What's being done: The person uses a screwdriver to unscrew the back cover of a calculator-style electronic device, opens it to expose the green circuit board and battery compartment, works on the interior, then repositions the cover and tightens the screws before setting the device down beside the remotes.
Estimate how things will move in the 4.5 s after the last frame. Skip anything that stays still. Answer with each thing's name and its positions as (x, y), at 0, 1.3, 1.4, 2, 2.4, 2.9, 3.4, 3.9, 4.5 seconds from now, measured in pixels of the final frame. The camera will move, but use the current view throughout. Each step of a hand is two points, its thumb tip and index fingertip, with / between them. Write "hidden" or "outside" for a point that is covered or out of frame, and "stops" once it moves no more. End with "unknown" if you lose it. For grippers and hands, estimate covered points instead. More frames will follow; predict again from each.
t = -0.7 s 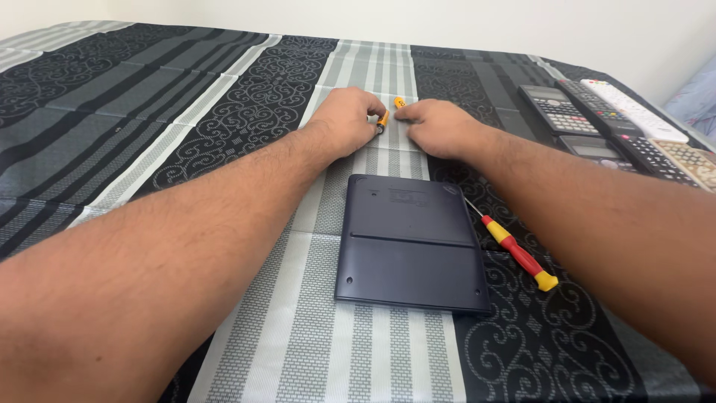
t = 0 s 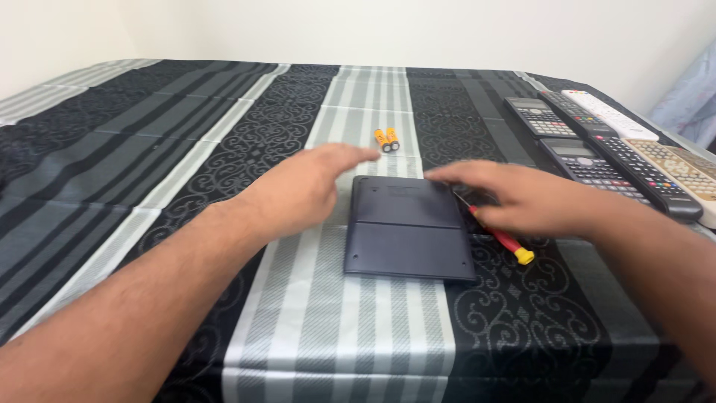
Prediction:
dark desktop calculator: (407, 226) (393, 182) (400, 180) (404, 179) (404, 185) (421, 172) (467, 120) (463, 114) (471, 106)
left hand: (329, 181)/(372, 151) (347, 182)/(359, 182) (349, 196)/(362, 174) (361, 210)/(361, 168) (363, 227)/(359, 173) (379, 192)/(399, 172) (438, 124)/(448, 120) (435, 114)/(444, 114) (447, 101)/(455, 104)
right hand: (476, 219)/(428, 175) (446, 168)/(424, 178) (452, 167)/(431, 179) (460, 172)/(434, 167) (460, 176)/(435, 180) (466, 163)/(458, 148) (509, 158)/(509, 129) (499, 139)/(510, 117) (487, 140)/(514, 118)

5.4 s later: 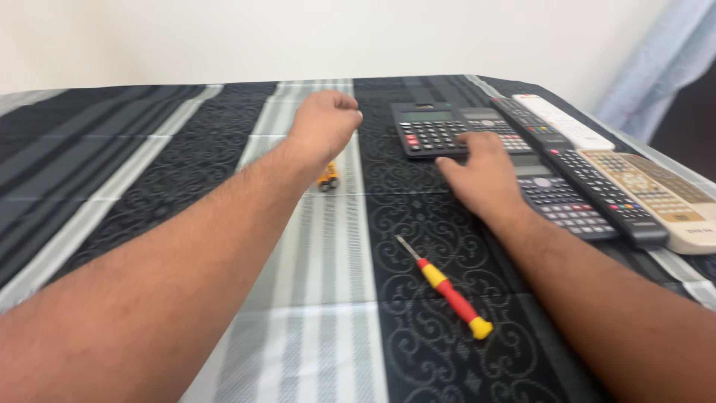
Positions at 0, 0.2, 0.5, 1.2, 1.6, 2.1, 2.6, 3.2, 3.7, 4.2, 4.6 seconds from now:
red and yellow screwdriver: (445, 289) (445, 289) (445, 289) (351, 277) (351, 268) (355, 265) (355, 265) (355, 265) (351, 265) (347, 277) (347, 277)
orange battery: (322, 181) (322, 181) (322, 181) (322, 181) (322, 181) (314, 171) (311, 179) (303, 224) (301, 229) stops
orange battery: (332, 175) (332, 175) (332, 175) (332, 175) (332, 175) (325, 174) (331, 186) (356, 226) stops
left hand: (355, 118)/(355, 109) (322, 138)/(319, 124) (328, 190)/(330, 172) (324, 266)/(327, 240) (311, 255)/(317, 235) (320, 187)/(308, 140) (322, 205)/(306, 181) (322, 243)/(295, 200) (323, 272)/(324, 229) (128, 164)/(162, 154) (142, 190)/(193, 176)
right hand: (442, 162)/(462, 139) (458, 150)/(473, 137) (448, 178)/(457, 163) (342, 276)/(353, 251) (342, 256)/(358, 255) (330, 194)/(324, 152) (331, 203)/(330, 180) (353, 242)/(344, 195) (333, 289)/(354, 257) (462, 157)/(416, 172) (484, 171)/(427, 177)

